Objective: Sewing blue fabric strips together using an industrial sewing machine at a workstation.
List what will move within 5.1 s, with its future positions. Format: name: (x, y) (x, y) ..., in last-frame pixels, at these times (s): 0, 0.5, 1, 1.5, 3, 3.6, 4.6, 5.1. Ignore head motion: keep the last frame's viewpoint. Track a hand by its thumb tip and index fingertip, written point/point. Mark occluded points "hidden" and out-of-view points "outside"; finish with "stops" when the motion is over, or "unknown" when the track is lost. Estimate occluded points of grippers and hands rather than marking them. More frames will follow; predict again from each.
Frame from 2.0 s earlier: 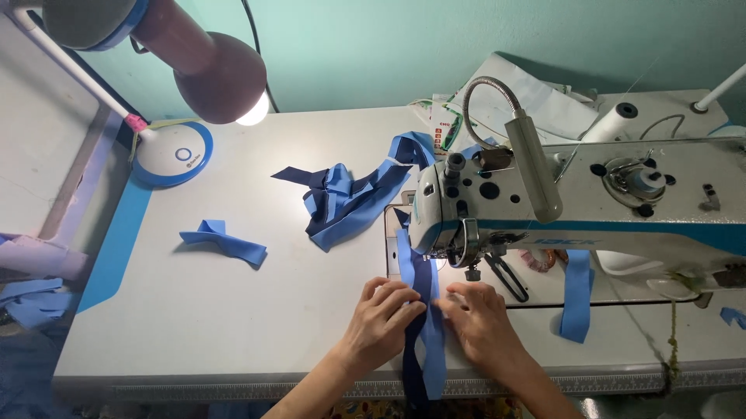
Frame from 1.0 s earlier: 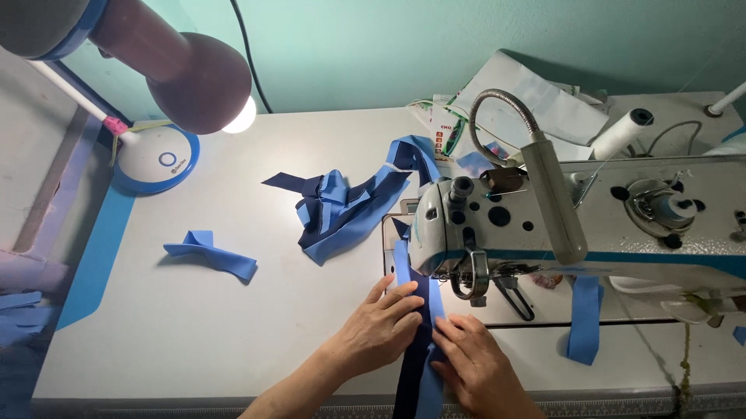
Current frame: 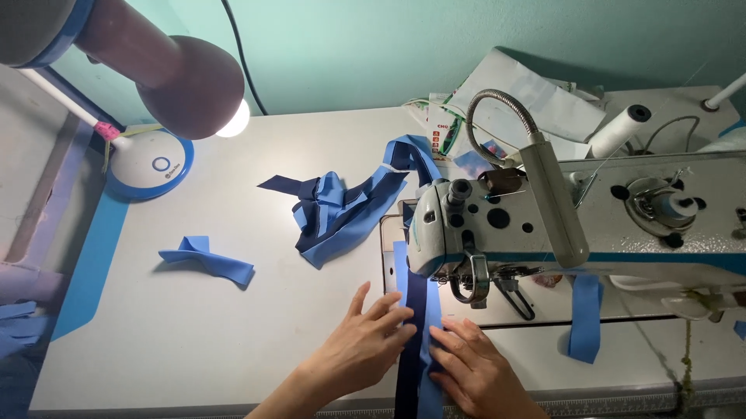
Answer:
left hand: (402, 348)/(415, 336) (422, 344)/(418, 341) (424, 346)/(425, 341) (426, 340)/(422, 340) (419, 346)/(421, 331) (415, 337)/(409, 341) (432, 339)/(429, 340) (420, 341)/(426, 320)
right hand: (432, 376)/(429, 349) (429, 390)/(432, 375) (431, 392)/(431, 376) (431, 391)/(427, 372) (430, 389)/(427, 368) stops

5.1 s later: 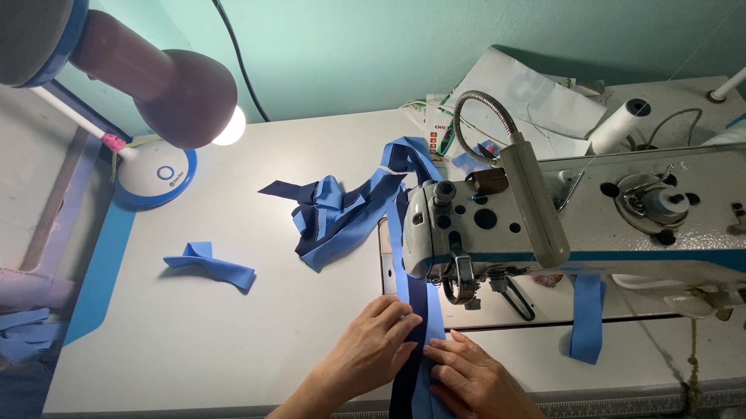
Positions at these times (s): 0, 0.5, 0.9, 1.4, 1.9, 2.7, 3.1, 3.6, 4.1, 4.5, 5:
left hand: (418, 342)/(423, 321) (416, 345)/(416, 332) (427, 338)/(424, 339) (422, 336)/(418, 336) (439, 336)/(438, 333) (436, 337)/(436, 336) (434, 337)/(433, 338) (421, 345)/(431, 330) (437, 401)/(429, 404) (410, 326)/(422, 318) (422, 340)/(436, 324)

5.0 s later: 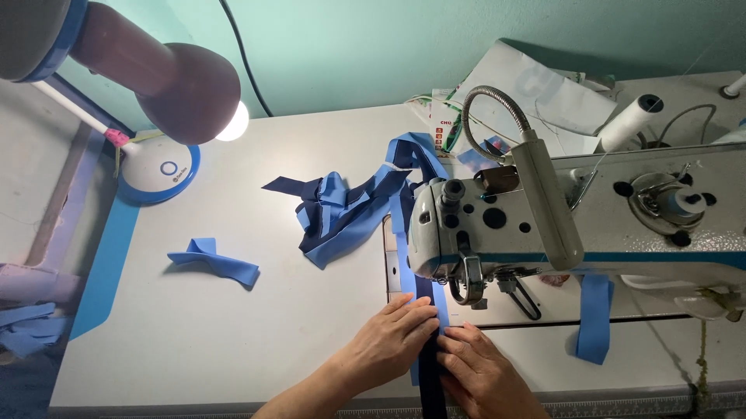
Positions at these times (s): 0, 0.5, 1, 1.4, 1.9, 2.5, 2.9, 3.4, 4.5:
left hand: (426, 338)/(441, 323) (424, 320)/(426, 319) (435, 334)/(440, 328) (439, 332)/(442, 335) (426, 327)/(424, 321) (433, 330)/(433, 328) (431, 329)/(431, 328) (435, 332)/(434, 329) (421, 327)/(419, 330)

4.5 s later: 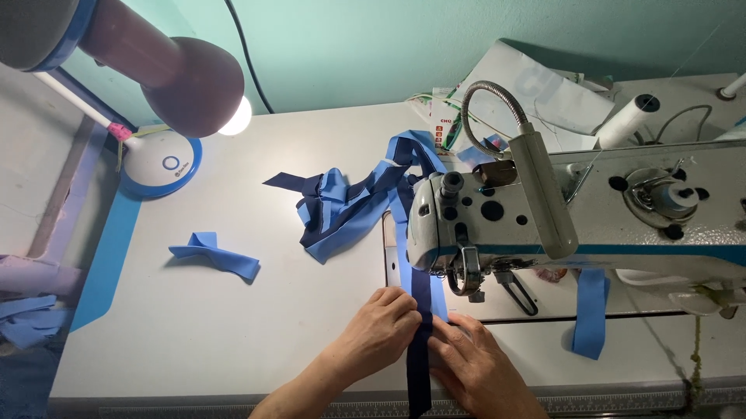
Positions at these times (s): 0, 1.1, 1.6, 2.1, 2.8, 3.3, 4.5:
left hand: (419, 321)/(417, 324) (425, 327)/(430, 321) (423, 323)/(429, 323) (423, 321)/(434, 311) (424, 313)/(426, 309) (412, 295)/(415, 286) (429, 311)/(424, 311)
right hand: (432, 371)/(428, 338) (429, 362)/(427, 329) (438, 347)/(430, 327) (436, 348)/(432, 326) (432, 351)/(429, 327) stops

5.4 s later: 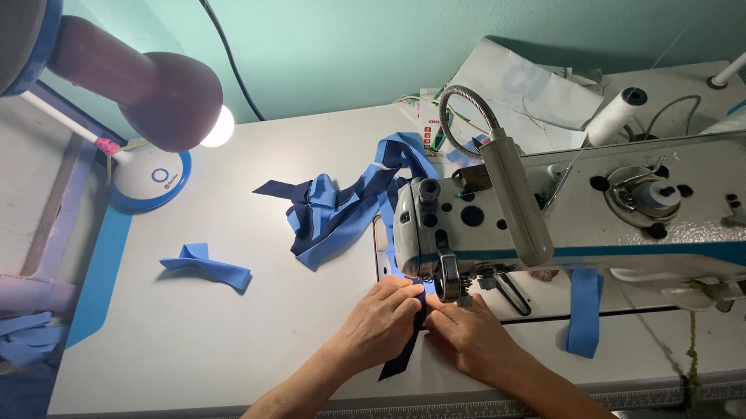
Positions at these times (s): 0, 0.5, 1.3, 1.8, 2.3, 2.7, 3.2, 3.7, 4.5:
navy and light blue layered fabric strip: (400, 269) (400, 270) (399, 271) (397, 267) (395, 264) (393, 260) (392, 255) (393, 257) (400, 242)
left hand: (411, 307)/(413, 309) (416, 313)/(420, 313) (417, 304)/(415, 303) (423, 301)/(422, 303) (419, 303)/(420, 307) (418, 303)/(419, 305) (421, 304)/(424, 300) (424, 310)/(427, 304) (333, 292)/(336, 279)
right hand: (443, 339)/(427, 319) (435, 314)/(429, 289) (434, 311)/(426, 290) (435, 312)/(428, 289) (433, 311)/(428, 286) (433, 304)/(427, 283) (429, 307)/(427, 283) (432, 305)/(429, 285) (427, 337)/(414, 318)

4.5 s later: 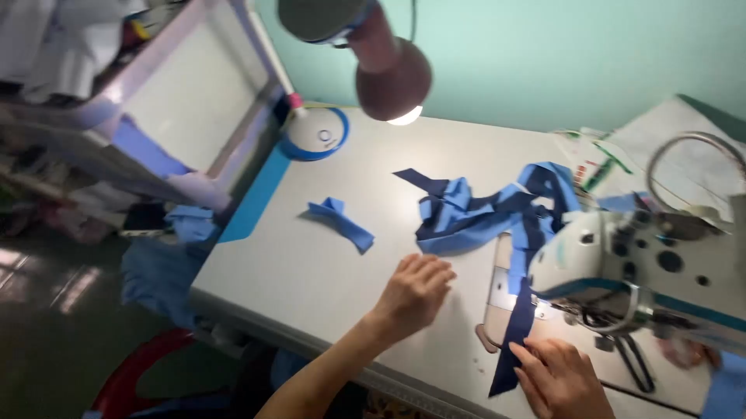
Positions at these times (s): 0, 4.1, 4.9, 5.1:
left hand: (446, 286)/(453, 275) (409, 318)/(420, 306) (430, 312)/(436, 316) (436, 309)/(438, 313)

